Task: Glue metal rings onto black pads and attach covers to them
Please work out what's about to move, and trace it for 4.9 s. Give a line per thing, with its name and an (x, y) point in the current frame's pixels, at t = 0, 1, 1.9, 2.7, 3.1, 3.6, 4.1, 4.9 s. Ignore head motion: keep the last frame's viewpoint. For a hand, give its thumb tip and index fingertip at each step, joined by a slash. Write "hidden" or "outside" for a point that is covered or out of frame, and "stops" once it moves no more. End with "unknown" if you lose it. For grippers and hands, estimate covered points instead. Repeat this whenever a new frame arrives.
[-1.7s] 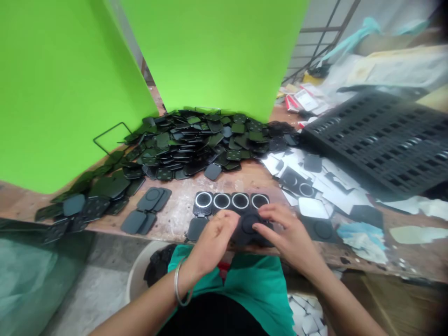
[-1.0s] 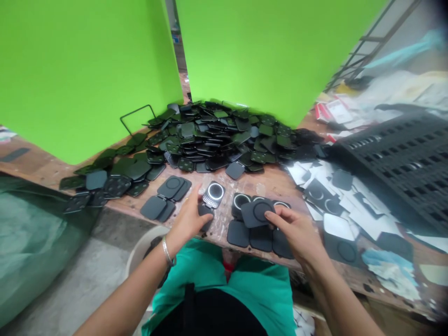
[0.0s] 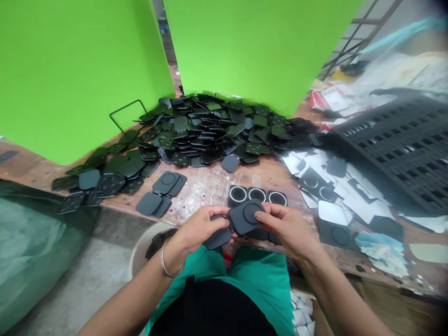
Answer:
black hinged pad with metal ring: (227, 230) (229, 230) (228, 229) (229, 232) (229, 238) (159, 187) (157, 185) (149, 186)
black cover with embossed circle: (247, 216) (249, 218) (246, 217) (246, 219) (245, 226) (166, 177) (162, 176) (160, 177)
black cover with embossed circle: (337, 235) (337, 235) (337, 235) (337, 235) (337, 235) (337, 235) (332, 228) (282, 220)
white backing sheet: (334, 221) (334, 221) (334, 221) (334, 221) (334, 221) (334, 221) (332, 218) (288, 206)
left hand: (234, 225)/(241, 216) (236, 225)/(244, 216) (234, 220)/(239, 214) (234, 221)/(240, 216) (236, 235)/(240, 218) (157, 181)/(154, 173) (174, 180)/(168, 171) (283, 228)/(271, 231)
right hand: (254, 214)/(265, 223) (255, 214)/(265, 226) (251, 214)/(258, 224) (251, 214)/(262, 222) (244, 207)/(248, 220) (276, 214)/(276, 223) (329, 229)/(348, 215) (298, 212)/(302, 209)

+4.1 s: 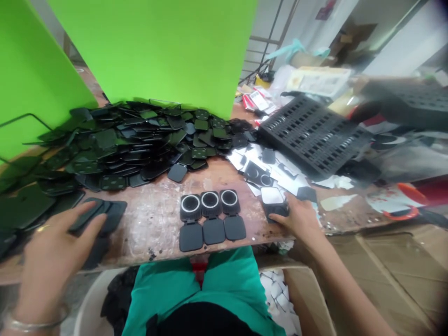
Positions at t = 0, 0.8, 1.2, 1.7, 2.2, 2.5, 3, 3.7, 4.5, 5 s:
black hinged pad with metal ring: (78, 229) (63, 234) stops
black hinged pad with metal ring: (191, 222) (191, 222) (191, 222) (191, 222) (191, 222) (191, 222) (191, 222) (191, 222) (191, 224) (175, 220)
black cover with embossed circle: (277, 211) (230, 224) (221, 228) (203, 246) (192, 248) (232, 211) (298, 307) (282, 241) (216, 207) (193, 212)
white backing sheet: (274, 203) (232, 209) (221, 212) (185, 232) (182, 246) (194, 224) (281, 314) hidden hidden hidden
left hand: (101, 216)/(94, 206) (227, 232)/(222, 237) (210, 234)/(211, 240) (202, 245)/(210, 246) (195, 248)/(206, 246) (184, 245)/(192, 244) (267, 292)/(275, 294) (268, 252)/(280, 259) (203, 240)/(190, 208) (175, 228)/(171, 201)
right hand: (274, 212)/(284, 196) (240, 211)/(246, 205) (230, 212)/(240, 202) (207, 239)/(201, 243) (200, 235)/(199, 241) (246, 199)/(249, 200) (292, 286)/(292, 292) (292, 256)/(282, 249) (225, 201)/(231, 209) (201, 203)/(216, 209)

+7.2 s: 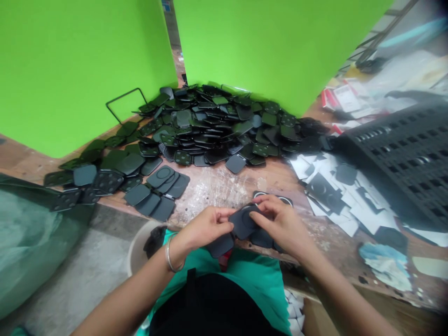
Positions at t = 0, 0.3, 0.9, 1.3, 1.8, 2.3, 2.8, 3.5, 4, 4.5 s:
black hinged pad with metal ring: (232, 233) (233, 230) (236, 228) (237, 229) (236, 237) (167, 196) (154, 185) (150, 189) stops
black cover with embossed circle: (246, 220) (244, 216) (248, 214) (249, 214) (248, 220) (175, 181) (161, 175) stops
black cover with embossed circle: (333, 201) (333, 201) (333, 201) (333, 201) (333, 201) (333, 201) (333, 201) (329, 194) (255, 208) (234, 217)
black cover with embossed circle: (318, 189) (318, 189) (318, 189) (318, 189) (318, 189) (318, 189) (318, 189) (318, 181) (248, 200) (227, 207)
white backing sheet: hidden hidden hidden hidden hidden hidden (331, 190) (324, 188) (254, 206) (231, 212)
left hand: (239, 230)/(247, 217) (237, 224)/(246, 209) (243, 223)/(250, 207) (245, 223)/(253, 207) (252, 229)/(250, 216) (169, 180)/(171, 186) (155, 173)/(155, 171) (246, 210)/(247, 207) (253, 210)/(252, 205) (240, 222)/(239, 210)
right hand: (253, 212)/(257, 221) (261, 211)/(252, 207) (264, 204)/(275, 194) (262, 204)/(273, 198) (248, 207)/(250, 210) (274, 204)/(268, 217) (326, 209)/(322, 212) (318, 193)/(321, 195) (269, 226)/(261, 213) (241, 212)/(239, 211)

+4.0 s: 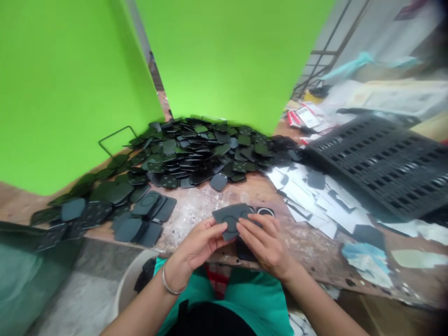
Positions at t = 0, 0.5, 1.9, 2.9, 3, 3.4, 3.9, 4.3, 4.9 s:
black hinged pad with metal ring: (246, 241) (246, 241) (246, 241) (246, 241) (246, 241) (248, 228) (231, 225) (233, 252) (229, 256)
black cover with embossed circle: (233, 222) (215, 233) (226, 240) (253, 227) (252, 221) (280, 212) (267, 219) (248, 235) (243, 239)
black cover with embossed circle: (227, 215) (209, 224) (225, 220) (197, 209) stops
white backing sheet: (231, 219) (212, 228) (219, 237) (198, 221) stops
left hand: (229, 223)/(232, 220) (219, 236)/(220, 225) (220, 227)/(218, 245) (248, 228)/(241, 236) (246, 222)/(241, 230) (256, 241)/(248, 213) (234, 233)/(227, 208) (238, 247)/(243, 235) (234, 251)/(243, 238)
right hand: (247, 237)/(237, 225) (222, 228)/(220, 227) (235, 252)/(218, 244) (264, 229)/(272, 206) (267, 224)/(273, 208) (286, 213)/(288, 218) (274, 216)/(277, 223) (254, 227)/(256, 230) (246, 230)/(251, 235)

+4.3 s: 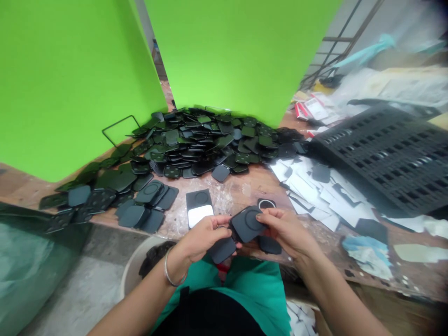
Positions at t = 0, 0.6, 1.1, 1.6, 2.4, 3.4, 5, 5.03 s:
black hinged pad with metal ring: (141, 203) (141, 203) (141, 203) (141, 203) (141, 203) (141, 203) (152, 215) (152, 216)
black cover with embossed circle: (149, 191) (149, 191) (149, 191) (149, 191) (149, 191) (149, 191) (152, 201) (151, 202)
black hinged pad with metal ring: (233, 239) (228, 243) (227, 243) (227, 243) (227, 241) (233, 250) (152, 217) (152, 218)
black cover with embossed circle: (249, 223) (243, 227) (242, 228) (242, 228) (242, 227) (248, 234) (159, 201) (159, 201)
stack of covered black hinged pads: (159, 209) (159, 209) (159, 209) (159, 209) (159, 209) (159, 209) (166, 219) (166, 220)
left hand: (238, 234)/(244, 224) (234, 239)/(243, 227) (232, 239)/(243, 227) (234, 241)/(243, 228) (233, 233)/(241, 229) (240, 243)/(242, 236) (155, 208)/(148, 198) (156, 209)/(149, 198)
right hand: (255, 215)/(257, 219) (247, 219)/(251, 224) (246, 219)/(250, 224) (245, 221)/(252, 226) (247, 220)/(254, 229) (247, 225)/(251, 224) (157, 215)/(167, 212) (157, 215)/(167, 212)

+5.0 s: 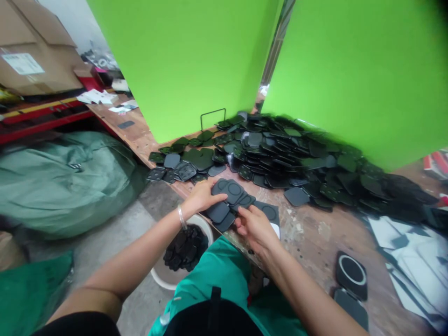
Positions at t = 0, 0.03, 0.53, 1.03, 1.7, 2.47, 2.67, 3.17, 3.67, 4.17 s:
black hinged pad with metal ring: (224, 201) (223, 202) (224, 207) (217, 215) (159, 249) (176, 246) (181, 245) hidden hidden hidden
black hinged pad with metal ring: (227, 203) (227, 205) (230, 209) (227, 216) (163, 249) (176, 246) (181, 245) hidden hidden hidden
black cover with embossed circle: (234, 191) (233, 192) (236, 197) (233, 202) (169, 235) hidden hidden hidden hidden hidden
black cover with embossed circle: (267, 212) (267, 212) (267, 212) (267, 212) (267, 212) (267, 212) (264, 220) (260, 232) (294, 243) (313, 258)
white backing sheet: (274, 227) (274, 227) (274, 227) (274, 227) (274, 227) (274, 227) (259, 234) (263, 251) (306, 276) (312, 284)
stack of covered black hinged pads: (234, 211) (234, 212) (222, 211) (217, 216) (160, 253) (175, 248) (180, 246) hidden hidden hidden
left hand: (226, 196)/(220, 183) (227, 197)/(221, 184) (232, 203)/(231, 191) (229, 214)/(225, 191) (171, 244)/(174, 240) unknown
right hand: (234, 205)/(241, 206) (234, 205)/(240, 206) (230, 213)/(234, 209) (227, 201)/(226, 205) (199, 247)/(198, 239) (257, 252)/(262, 226) (255, 252)/(257, 234) (269, 272)/(264, 256) (317, 272)/(308, 260) (345, 266)/(332, 274)

